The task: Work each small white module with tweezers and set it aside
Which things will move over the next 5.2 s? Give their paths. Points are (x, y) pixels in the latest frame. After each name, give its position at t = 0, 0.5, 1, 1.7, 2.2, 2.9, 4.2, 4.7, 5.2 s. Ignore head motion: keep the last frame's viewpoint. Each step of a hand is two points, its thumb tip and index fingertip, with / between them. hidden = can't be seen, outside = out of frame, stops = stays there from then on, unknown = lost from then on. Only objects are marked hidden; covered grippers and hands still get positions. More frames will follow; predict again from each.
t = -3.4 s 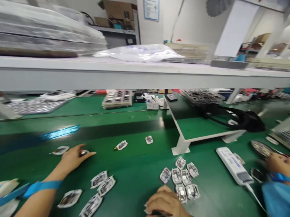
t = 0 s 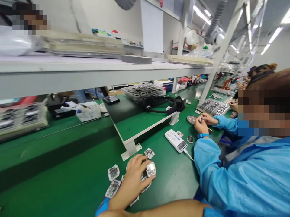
small white module: (113, 172) (113, 172) (113, 172) (113, 172) (86, 202) outside outside outside outside
left hand: (151, 173)/(153, 164) (137, 183)/(139, 170) outside (107, 187)/(110, 165) (91, 202)/(89, 197) outside outside outside outside

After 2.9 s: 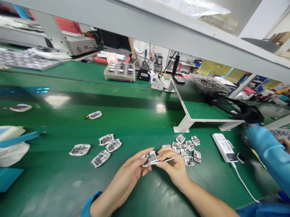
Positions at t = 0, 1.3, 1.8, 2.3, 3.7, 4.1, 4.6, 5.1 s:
metal tweezers: (166, 160) (170, 153) (169, 155) (170, 157) (173, 153) (173, 154) (172, 155) (170, 155)
small white module: (149, 159) (150, 163) (151, 164) (151, 161) (152, 162) stops
left hand: (146, 157)/(154, 150) (151, 157)/(154, 157) (155, 156)/(155, 157) (156, 158)/(155, 155) (158, 164)/(157, 155) (156, 158)/(156, 157) (152, 155)/(156, 157) (153, 156)/(156, 158)
right hand: (157, 163)/(158, 161) (160, 156)/(162, 156) (159, 157)/(161, 155) (159, 159)/(160, 159) (161, 155)/(163, 155) (160, 155)/(162, 156) (159, 157)/(161, 157) (158, 159)/(160, 158)

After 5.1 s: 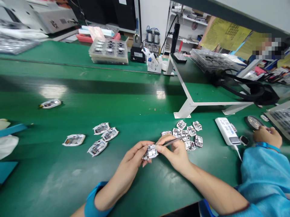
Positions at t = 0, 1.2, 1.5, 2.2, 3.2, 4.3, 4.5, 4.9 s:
metal tweezers: (169, 143) (170, 140) (169, 140) (169, 140) (181, 131) (176, 135) (173, 138) (172, 141)
small white module: (150, 152) (152, 151) (152, 151) (152, 152) (123, 138) (117, 140) stops
small white module: (166, 133) (166, 133) (166, 133) (166, 133) (166, 133) (150, 145) (152, 146) (153, 148)
left hand: (150, 145)/(155, 145) (152, 150)/(156, 146) (154, 152)/(158, 146) (154, 154)/(157, 146) (127, 136)/(131, 132) (152, 141)/(152, 139) (154, 144)/(151, 142) (153, 146)/(151, 136)
right hand: (156, 147)/(158, 146) (158, 142)/(161, 142) (158, 141)/(161, 142) (158, 142)/(161, 143) (173, 130)/(176, 129) (168, 135)/(170, 134) (164, 139)/(166, 137) (161, 143)/(162, 142)

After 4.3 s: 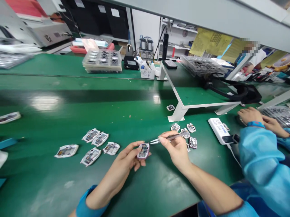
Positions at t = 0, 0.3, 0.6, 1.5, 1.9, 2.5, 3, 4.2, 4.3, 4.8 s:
metal tweezers: (167, 139) (165, 141) (164, 145) (163, 142) (164, 147) (163, 142) stops
left hand: (145, 147)/(146, 144) (146, 149)/(144, 147) (146, 151)/(145, 141) (145, 149)/(148, 146) (145, 149)/(148, 147) (149, 154)/(147, 148) (149, 155)/(148, 148) stops
right hand: (160, 139)/(162, 138) (156, 143)/(158, 141) (153, 147)/(154, 146) (153, 145)/(155, 145) (150, 151)/(152, 151) (153, 144)/(156, 144) stops

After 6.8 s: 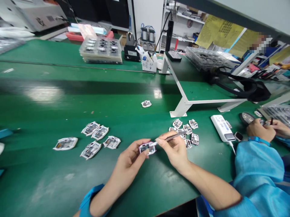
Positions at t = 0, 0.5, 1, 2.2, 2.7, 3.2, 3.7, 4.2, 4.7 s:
metal tweezers: (169, 139) (169, 140) (167, 143) (167, 138) (167, 137) (167, 137) (166, 138) (167, 139) (170, 145)
small white module: (148, 148) (147, 149) (145, 149) (150, 149) (149, 149) (149, 150) (149, 152) (150, 152) (84, 126)
left hand: (150, 150)/(150, 142) (149, 149)/(150, 143) (148, 145)/(149, 142) (149, 149)/(152, 144) (150, 152)/(152, 144) (149, 153)/(154, 144) (149, 153)/(154, 148) (149, 151)/(154, 147) (80, 125)/(83, 118)
right hand: (157, 140)/(159, 140) (157, 141)/(158, 142) (154, 144)/(156, 144) (154, 140)/(156, 141) (155, 139)/(157, 140) (154, 139)/(157, 141) (154, 142)/(156, 143) (154, 142)/(156, 143) (160, 146)/(161, 146)

